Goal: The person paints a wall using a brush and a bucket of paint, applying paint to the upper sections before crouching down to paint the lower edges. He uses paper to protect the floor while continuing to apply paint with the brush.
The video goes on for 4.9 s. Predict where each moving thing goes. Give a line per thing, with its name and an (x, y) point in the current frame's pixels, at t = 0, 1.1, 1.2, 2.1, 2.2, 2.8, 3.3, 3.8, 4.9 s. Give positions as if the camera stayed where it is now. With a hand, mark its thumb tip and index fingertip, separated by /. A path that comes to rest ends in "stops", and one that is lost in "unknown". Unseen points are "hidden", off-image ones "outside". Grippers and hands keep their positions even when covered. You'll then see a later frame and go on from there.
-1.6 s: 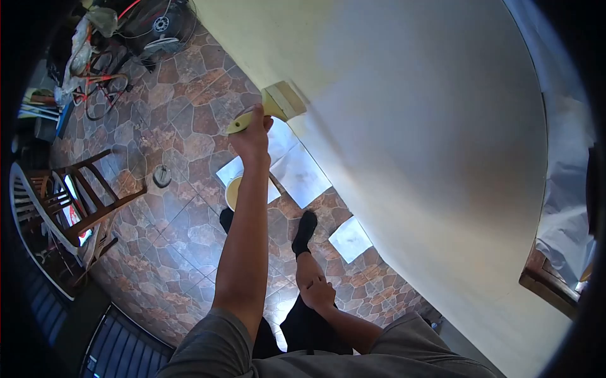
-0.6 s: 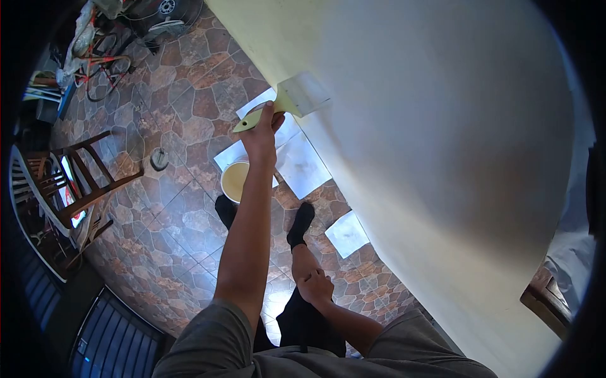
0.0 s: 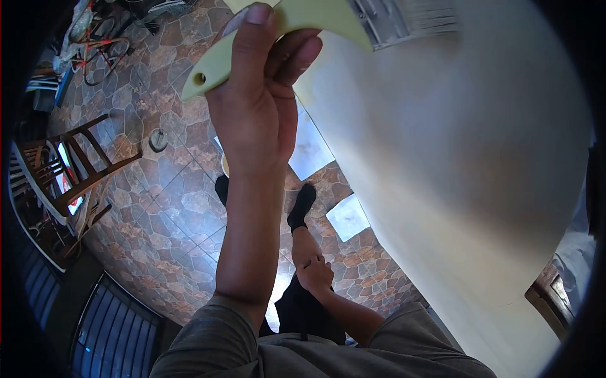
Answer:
paintbrush with pale green handle: (317, 17) (290, 1) (280, 1) (297, 68) (292, 58) (285, 83) (312, 81) (321, 76) (365, 97)
left hand: (254, 25)/(266, 9) outside outside (283, 66)/(284, 66) (269, 59)/(273, 57) (274, 82)/(275, 82) (307, 72)/(303, 73) (301, 77)/(304, 76) (332, 98)/(336, 92)
right hand: (305, 265)/(314, 259) (304, 265)/(313, 257) (304, 264)/(314, 257) (309, 261)/(316, 255) (310, 261)/(317, 255) (323, 250)/(327, 242) (323, 255)/(326, 248) (306, 265)/(313, 258) (298, 266)/(307, 259)

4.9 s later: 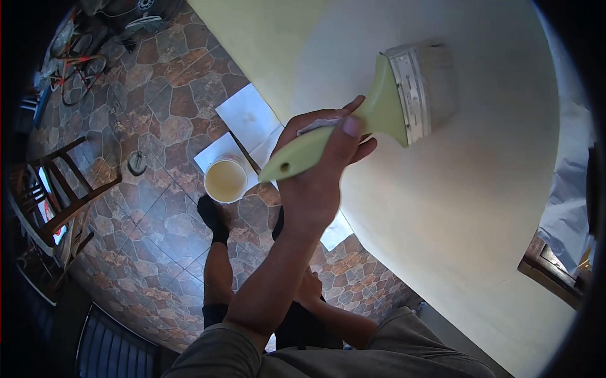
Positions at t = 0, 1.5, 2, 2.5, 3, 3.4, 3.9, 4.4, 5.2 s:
paintbrush with pale green handle: (371, 115) (361, 116) (263, 108) (208, 193) (217, 189) (220, 183) (221, 181) (216, 189) (204, 202)
left hand: (346, 117)/(342, 111) (342, 123)/(332, 113) (258, 108)/(256, 107) (207, 194)/(204, 192) (217, 187)/(215, 186) (221, 181)/(218, 181) (221, 180)/(218, 179) (216, 191)/(214, 189) (198, 204)/(199, 202)
right hand: (293, 278)/(300, 271) (296, 276)/(304, 270) (299, 275)/(306, 268) (309, 274)/(311, 263) (299, 286)/(301, 277) (297, 287)/(300, 278) (297, 286)/(300, 277) (296, 286)/(300, 277) (293, 292)/(298, 285)

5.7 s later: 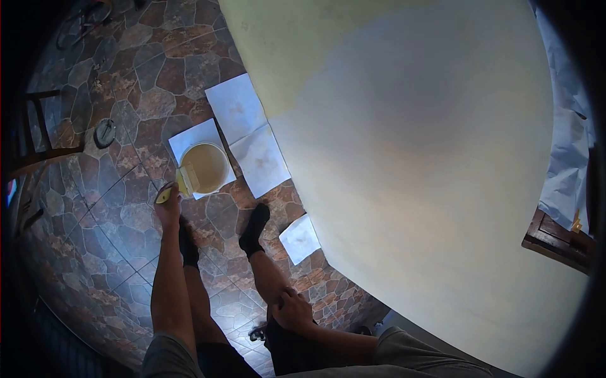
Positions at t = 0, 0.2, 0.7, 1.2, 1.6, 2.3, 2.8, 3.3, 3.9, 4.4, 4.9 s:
paintbrush with pale green handle: (178, 186) (185, 182) (344, 90) (286, 91) (490, 76) (300, 89) (407, 61) (276, 96) (399, 44) (267, 114) (258, 140)
left hand: (174, 185)/(174, 183) (174, 184)/(175, 182) (317, 93)/(319, 82) (281, 87)/(277, 88) (498, 69)/(480, 65) (297, 85)/(288, 85) (393, 54)/(383, 42) (271, 90)/(265, 91) (391, 41)/(379, 29) (244, 117)/(249, 114) (223, 150)/(229, 140)

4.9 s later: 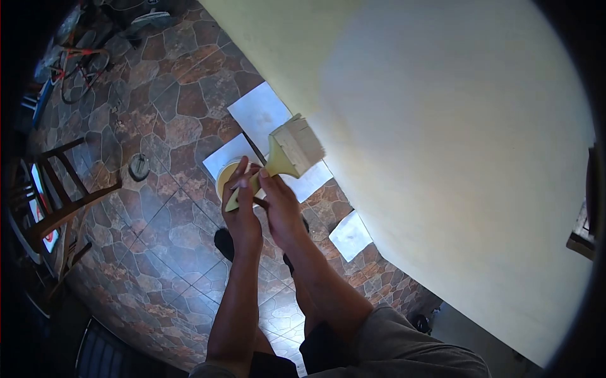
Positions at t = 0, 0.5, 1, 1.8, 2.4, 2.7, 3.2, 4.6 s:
paintbrush with pale green handle: (276, 164) (358, 65) (312, 86) (300, 89) (287, 225) (279, 217) (270, 192) (281, 101)
left hand: (241, 183)/(246, 170) (249, 329)/(239, 319) (302, 297)/(297, 291) (309, 289)/(306, 286) (272, 247)/(268, 232) (269, 238)/(271, 230) (258, 242)/(251, 225) (268, 235)/(269, 230)
right hand: (268, 171)/(256, 169) (334, 71)/(328, 70) (305, 86)/(296, 87) (298, 82)/(289, 82) (279, 236)/(278, 239) (281, 235)/(285, 223) (274, 207)/(266, 194) (285, 110)/(283, 105)

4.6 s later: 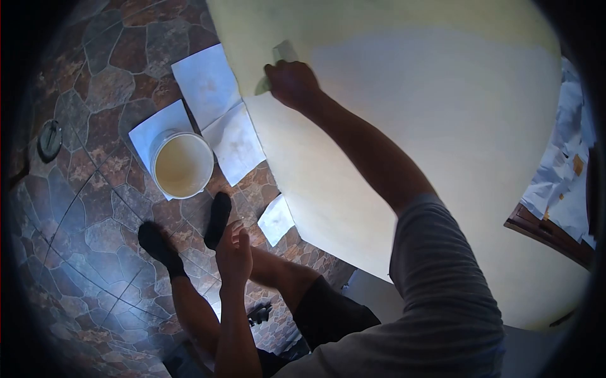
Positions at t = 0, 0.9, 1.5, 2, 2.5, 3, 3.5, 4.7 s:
paintbrush with pale green handle: (276, 68) (299, 63) (262, 65) (353, 69) (260, 97) (377, 75) (366, 62) (455, 106)
left hand: (244, 230)/(239, 223) (232, 231)/(228, 222) (229, 228)/(226, 219) (234, 231)/(231, 224) (212, 276)/(209, 270) (120, 372)/(99, 339) outside (442, 98)/(455, 113)
right hand: (278, 80)/(277, 74) (289, 72)/(291, 68) (262, 78)/(260, 72) (344, 82)/(339, 68) (249, 126)/(254, 99) (371, 90)/(362, 79) (362, 65)/(339, 60) (348, 151)/(325, 148)

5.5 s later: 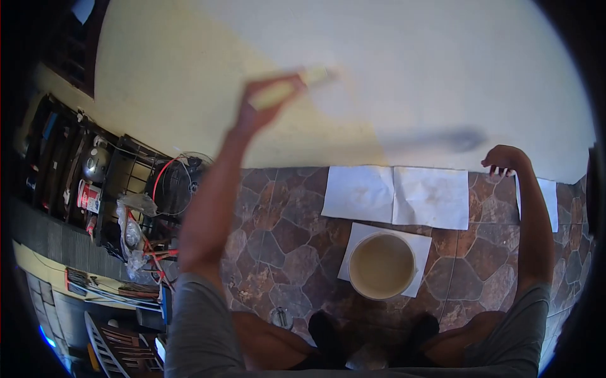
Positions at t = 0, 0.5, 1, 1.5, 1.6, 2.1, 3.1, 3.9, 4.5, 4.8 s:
paintbrush with pale green handle: (297, 83) (324, 93) (314, 54) (351, 126) (352, 147) (218, 67) outside (296, 128) hidden (276, 69)
left hand: (293, 96)/(298, 87) (319, 105)/(323, 97) (315, 64)/(320, 53) (349, 141)/(357, 134) (351, 159)/(358, 153) (243, 33)/(246, 21) outside (294, 133)/(296, 127) unknown
right hand: (487, 163)/(490, 168) (509, 194)/(509, 197) (505, 189)/(504, 191) (503, 187)/(503, 190) (504, 188)/(504, 191) (502, 184)/(502, 186) (496, 193)/(497, 196) (500, 184)/(501, 189) (490, 185)/(492, 192) (490, 185)/(492, 192)

